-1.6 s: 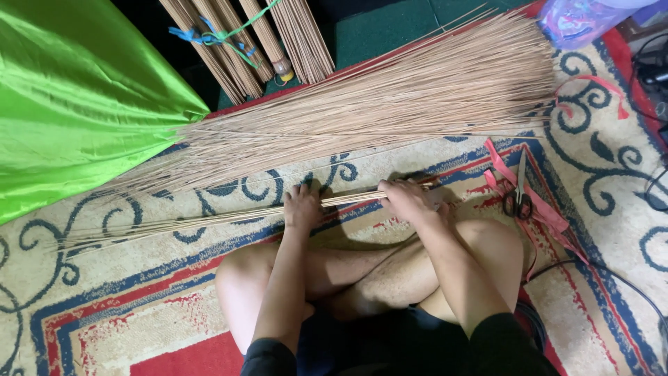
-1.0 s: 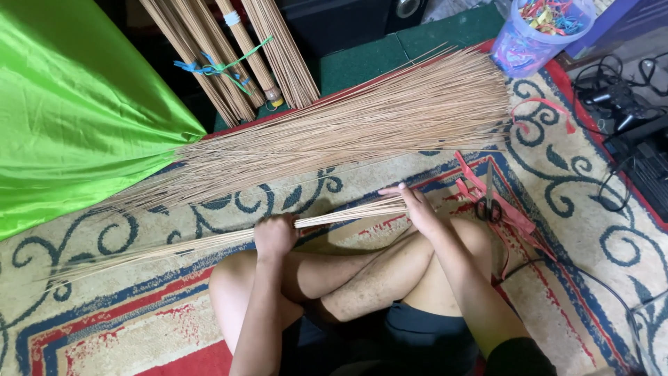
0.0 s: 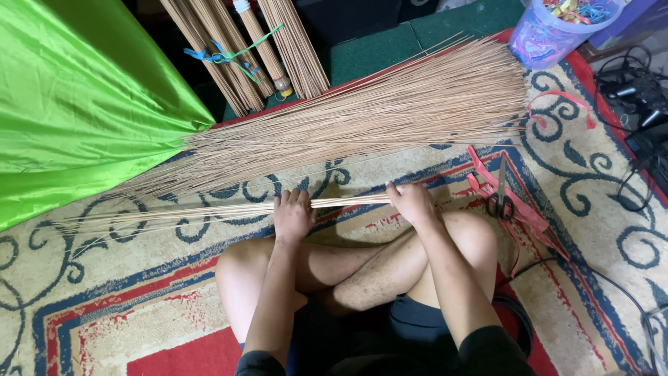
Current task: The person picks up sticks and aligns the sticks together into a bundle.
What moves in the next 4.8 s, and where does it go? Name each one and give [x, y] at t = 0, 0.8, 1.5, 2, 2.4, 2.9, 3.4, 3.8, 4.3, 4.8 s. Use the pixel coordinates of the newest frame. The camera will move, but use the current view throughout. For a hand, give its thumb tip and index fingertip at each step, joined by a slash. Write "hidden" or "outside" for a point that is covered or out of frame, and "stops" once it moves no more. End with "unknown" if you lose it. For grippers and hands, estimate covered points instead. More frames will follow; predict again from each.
left hand: [313, 206]/[306, 203] [301, 201]/[299, 207] [300, 206]/[293, 207] [301, 212]/[299, 214] [297, 208]/[290, 211] [288, 212]/[285, 219] [293, 209]/[285, 211] [314, 213]/[299, 214] [319, 212]/[307, 212] [321, 210]/[306, 209]
right hand: [383, 188]/[390, 208] [404, 169]/[380, 187] [388, 190]/[403, 206] [398, 171]/[377, 181] [377, 203]/[395, 218] [396, 178]/[386, 181] [368, 210]/[380, 222] [369, 196]/[389, 205] [404, 159]/[386, 172] [388, 187]/[396, 205]

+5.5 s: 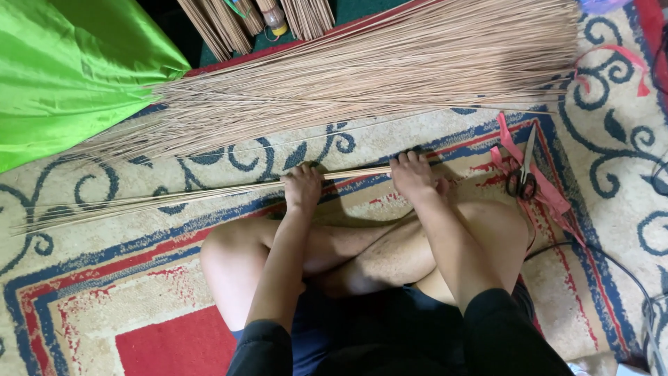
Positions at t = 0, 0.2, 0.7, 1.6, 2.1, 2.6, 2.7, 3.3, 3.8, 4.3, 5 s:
single thin stick: [339, 132] [339, 132] [339, 132] [343, 149] [310, 152] [291, 163] [284, 180] [247, 190] [251, 185] [280, 178] [345, 155]
left hand: [316, 176]/[308, 176] [316, 173]/[308, 173] [315, 163]/[297, 139] [296, 163]/[295, 159] [270, 160]/[272, 160] [245, 177]/[245, 182] [273, 185]/[270, 190] [301, 184]/[295, 185] [300, 179]/[294, 184] [300, 179]/[293, 181] [290, 176]/[286, 181]
right hand: [392, 173]/[394, 167] [393, 172]/[392, 167] [381, 185]/[391, 166] [382, 178]/[387, 157] [390, 150]/[391, 147] [395, 165]/[400, 170] [385, 169]/[389, 171] [382, 176]/[383, 174] [387, 166]/[389, 162] [387, 169]/[385, 167] [398, 156]/[399, 154]

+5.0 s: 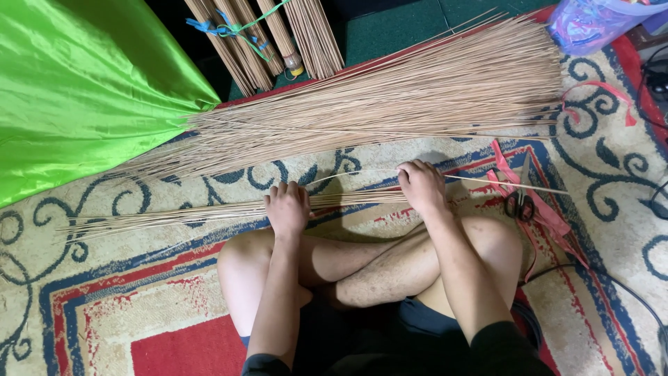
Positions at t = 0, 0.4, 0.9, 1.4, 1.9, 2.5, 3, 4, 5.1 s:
single thin stick: [350, 172] [375, 175] [381, 185] [384, 170] [393, 183] [397, 182] [418, 179] [376, 181] [303, 183]
left hand: [299, 190]/[296, 194] [302, 192]/[299, 195] [312, 194]/[309, 196] [301, 192]/[298, 195] [311, 195]/[309, 199] [324, 195]/[318, 200] [312, 193]/[310, 200] [313, 193]/[310, 197] [296, 190]/[294, 196]
right hand: [398, 173]/[400, 172] [394, 177]/[396, 176] [379, 187]/[380, 186] [392, 176]/[396, 178] [381, 185]/[385, 187] [376, 188]/[376, 186] [378, 185]/[378, 184] [379, 185]/[378, 182] [395, 175]/[400, 173]

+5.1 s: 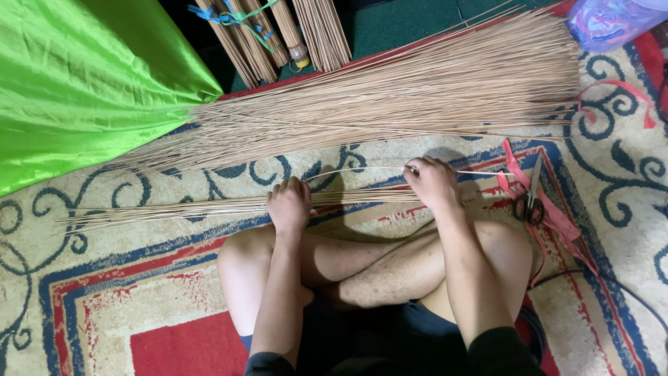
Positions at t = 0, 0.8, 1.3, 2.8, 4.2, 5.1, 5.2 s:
single thin stick: [308, 179] [261, 196] [223, 207] hidden hidden hidden hidden
left hand: [300, 185]/[298, 191] [314, 188]/[299, 192] [323, 190]/[306, 194] [307, 194]/[307, 194] [291, 182]/[280, 187] [311, 195]/[301, 200] [314, 196]/[302, 199]
right hand: [402, 172]/[407, 170] [392, 179]/[398, 180] [381, 185]/[387, 186] [389, 210]/[381, 185] [426, 146]/[405, 149] [453, 149]/[426, 147] [461, 149]/[443, 143]

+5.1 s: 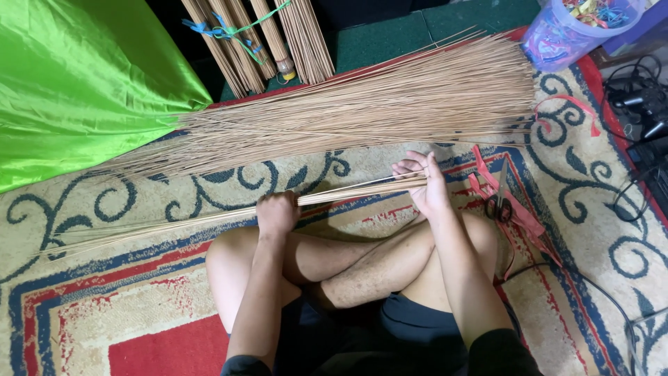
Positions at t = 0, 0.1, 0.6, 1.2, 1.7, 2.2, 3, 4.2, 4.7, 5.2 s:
small bundle of thin sticks: [240, 214] [239, 215] [240, 213] [237, 208] [237, 209] [238, 204] [246, 198] [238, 199] [217, 222] [219, 224]
left hand: [301, 201]/[291, 205] [303, 201]/[292, 204] [296, 196]/[289, 203] [294, 197]/[289, 202] [296, 198]/[288, 202] [294, 191]/[287, 196] [295, 185]/[285, 192] [289, 187]/[276, 194] [280, 206]/[270, 212] [282, 214]/[276, 216]
right hand: [433, 152]/[409, 151] [440, 153]/[424, 148] [418, 156]/[399, 158] [396, 179]/[395, 192] [398, 180]/[396, 194] [407, 165]/[401, 168] [416, 159]/[412, 170] [379, 173]/[394, 194] [363, 200]/[379, 203] [371, 193]/[371, 187]

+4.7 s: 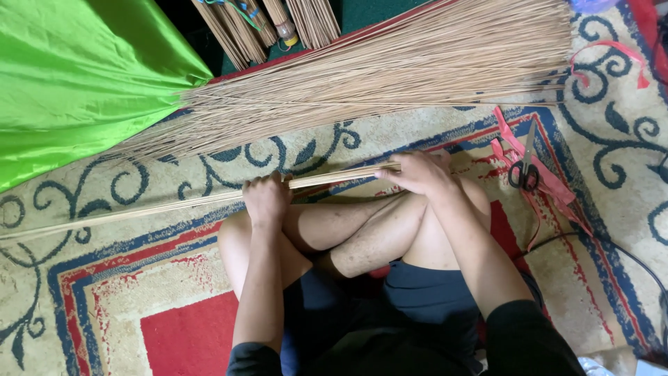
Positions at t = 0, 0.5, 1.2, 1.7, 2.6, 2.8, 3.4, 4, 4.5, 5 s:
small bundle of thin sticks: [224, 197] [228, 200] [230, 194] [242, 197] [243, 189] [239, 193] [235, 194] [235, 192] [224, 188] [230, 189]
left hand: [288, 179]/[279, 186] [291, 187]/[286, 189] [292, 188]/[281, 185] [297, 181]/[287, 190] [291, 178]/[281, 182] [291, 178]/[281, 185] [287, 181]/[282, 184] [293, 188]/[282, 182] [305, 184]/[284, 183] [302, 185]/[288, 186]
right hand: [373, 170]/[391, 171] [382, 162]/[382, 155] [389, 173]/[404, 162] [427, 129]/[406, 133] [406, 159]/[414, 175] [402, 153]/[408, 167] [392, 162]/[401, 184] [382, 175]/[393, 169] [380, 173]/[391, 176] [379, 179]/[402, 172]

